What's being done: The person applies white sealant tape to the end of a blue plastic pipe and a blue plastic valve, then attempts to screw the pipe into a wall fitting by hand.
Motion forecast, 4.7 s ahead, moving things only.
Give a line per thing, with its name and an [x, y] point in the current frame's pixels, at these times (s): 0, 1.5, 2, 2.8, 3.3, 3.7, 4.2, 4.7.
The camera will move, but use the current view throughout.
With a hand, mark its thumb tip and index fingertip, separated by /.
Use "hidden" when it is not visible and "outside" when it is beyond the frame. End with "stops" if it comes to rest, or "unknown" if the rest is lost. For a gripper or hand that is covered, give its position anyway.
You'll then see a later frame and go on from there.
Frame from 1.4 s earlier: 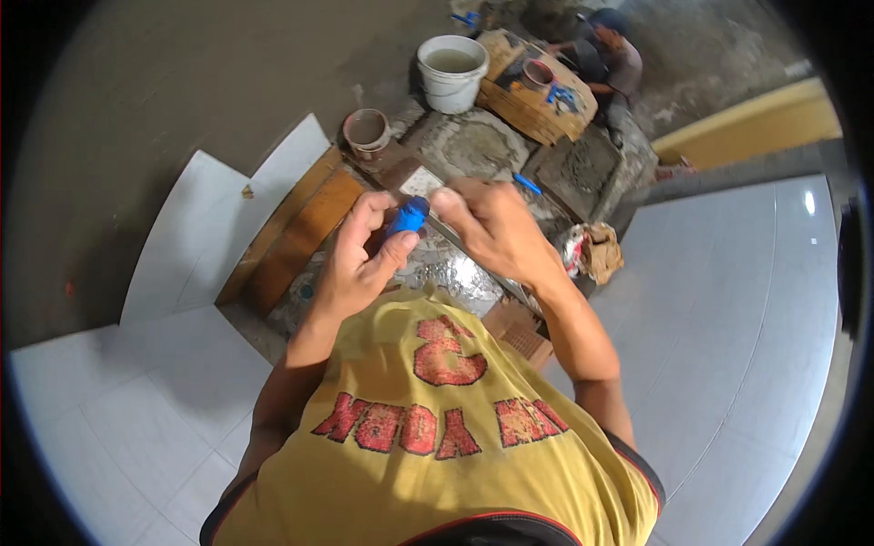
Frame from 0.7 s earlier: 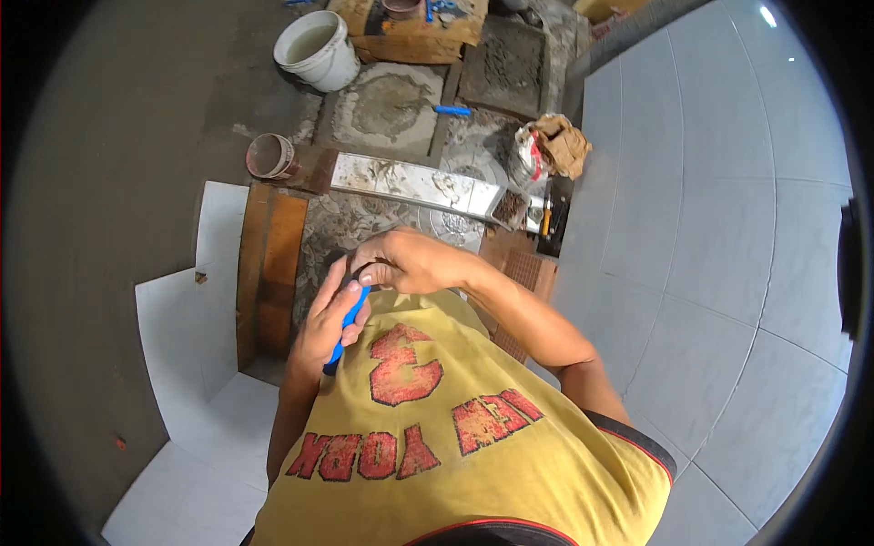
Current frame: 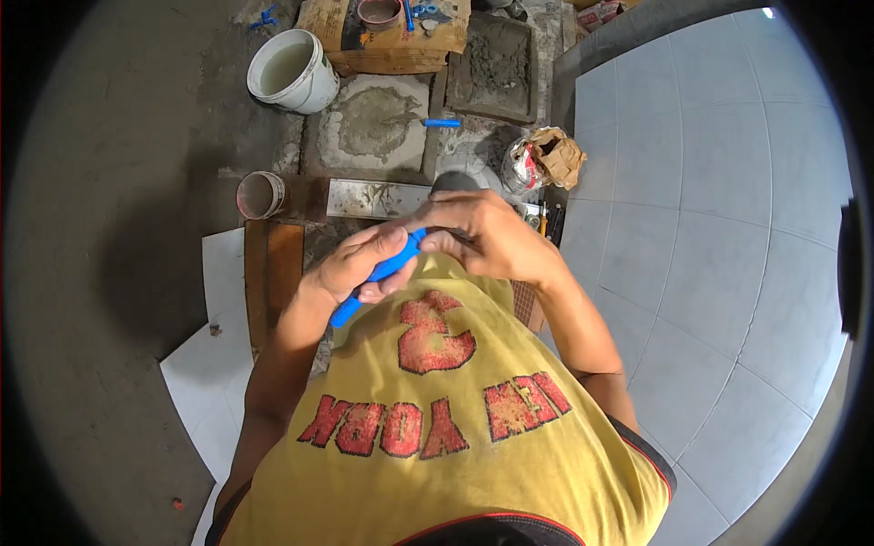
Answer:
blue plastic pipe with threaded fitting: [380, 273] [448, 55] [445, 124] [306, 51] [235, 154] [265, 124] [248, 125] [221, 145]
blue spool of white sealant tape: [419, 11] [419, 11] [421, 19] outside [278, 47] [298, 42] [335, 29] [332, 51]
left hand: [398, 221]/[421, 248] [426, 38]/[440, 49] [418, 106]/[423, 115] [330, 20]/[322, 21] [245, 97]/[229, 82] [289, 80]/[269, 49] [307, 72]/[311, 36] [297, 86]/[300, 64]
right hand: [432, 249]/[409, 229] [438, 18]/[430, 22] [423, 17]/[427, 15] outside [298, 39]/[269, 15] [313, 30]/[275, 10] [348, 31]/outside [347, 44]/[265, 11]

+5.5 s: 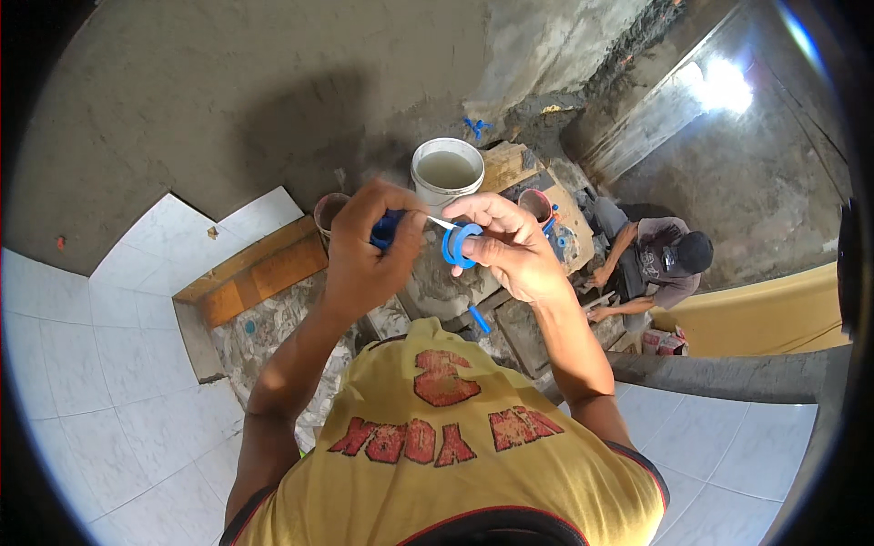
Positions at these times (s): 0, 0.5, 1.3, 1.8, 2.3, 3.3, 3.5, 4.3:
blue plastic pipe with threaded fitting: [384, 231] [382, 252] [393, 301] [400, 299] [394, 283] [400, 261] [408, 268] [394, 268]
blue spool of white sealant tape: [462, 244] [487, 234] [479, 246] [477, 233] [454, 228] [439, 251] [457, 257] [443, 239]
left hand: [422, 218]/[418, 212] [420, 235]/[423, 227] [433, 268]/[435, 250] [439, 267]/[444, 248] [419, 234]/[425, 212] [421, 216]/[418, 202] [432, 228]/[431, 217] [423, 230]/[422, 212]
right hand: [466, 244]/[451, 214] [454, 236]/[456, 234] [461, 257]/[458, 248] [472, 241]/[446, 217] [459, 223]/[462, 209] [444, 276]/[440, 256] [450, 273]/[454, 258] [443, 264]/[438, 246]

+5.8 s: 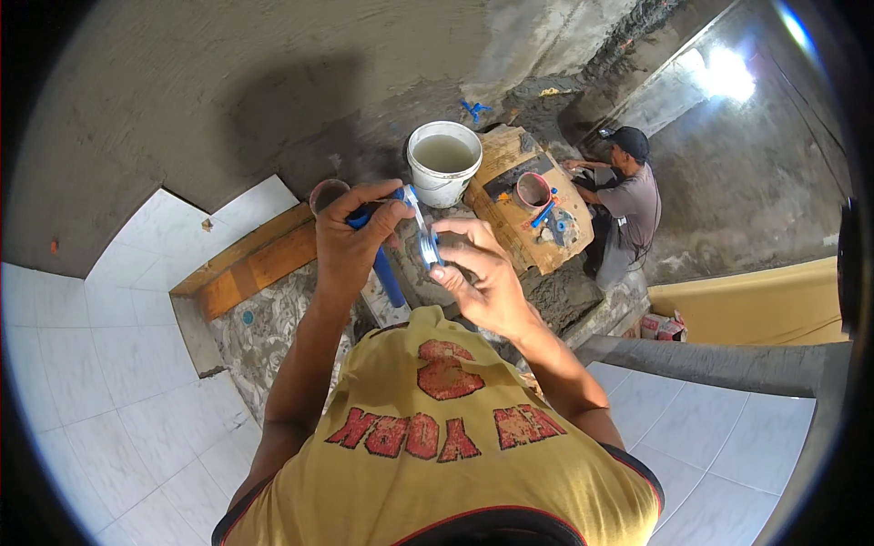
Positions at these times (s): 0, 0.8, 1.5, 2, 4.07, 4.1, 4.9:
blue plastic pipe with threaded fitting: [376, 246] [369, 259] [396, 272] [389, 284] [537, 241] [535, 245] [519, 271]
blue spool of white sealant tape: [430, 248] [428, 225] [464, 157] [461, 175] [585, 269] [583, 272] [545, 270]
left hand: [400, 203]/[401, 184] [402, 222]/[400, 205] [436, 260]/[438, 244] [422, 262]/[422, 240] [557, 246]/[565, 231] [553, 249]/[562, 234] [527, 258]/[531, 252]
right hand: [432, 270]/[433, 252] [436, 244]/[431, 224] [458, 172]/[446, 157] [461, 196]/[452, 176] [561, 285]/[551, 276] [559, 286]/[550, 278] [538, 273]/[532, 271]

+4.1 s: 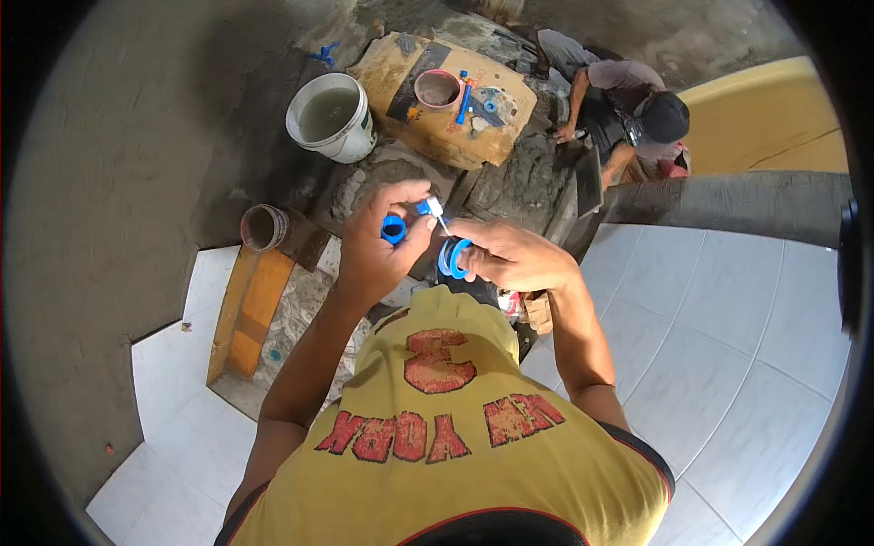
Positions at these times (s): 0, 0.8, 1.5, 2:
blue plastic pipe with threaded fitting: [395, 228] [416, 241] [429, 244] [421, 204]
blue spool of white sealant tape: [455, 258] [474, 189] [483, 100] [483, 67]
left hand: [426, 214]/[425, 188] [420, 218]/[425, 202] [398, 216]/[397, 212] [395, 152]/[407, 145]
right hand: [458, 255]/[446, 245] [475, 187]/[469, 187] [488, 98]/[489, 99] [438, 175]/[434, 175]

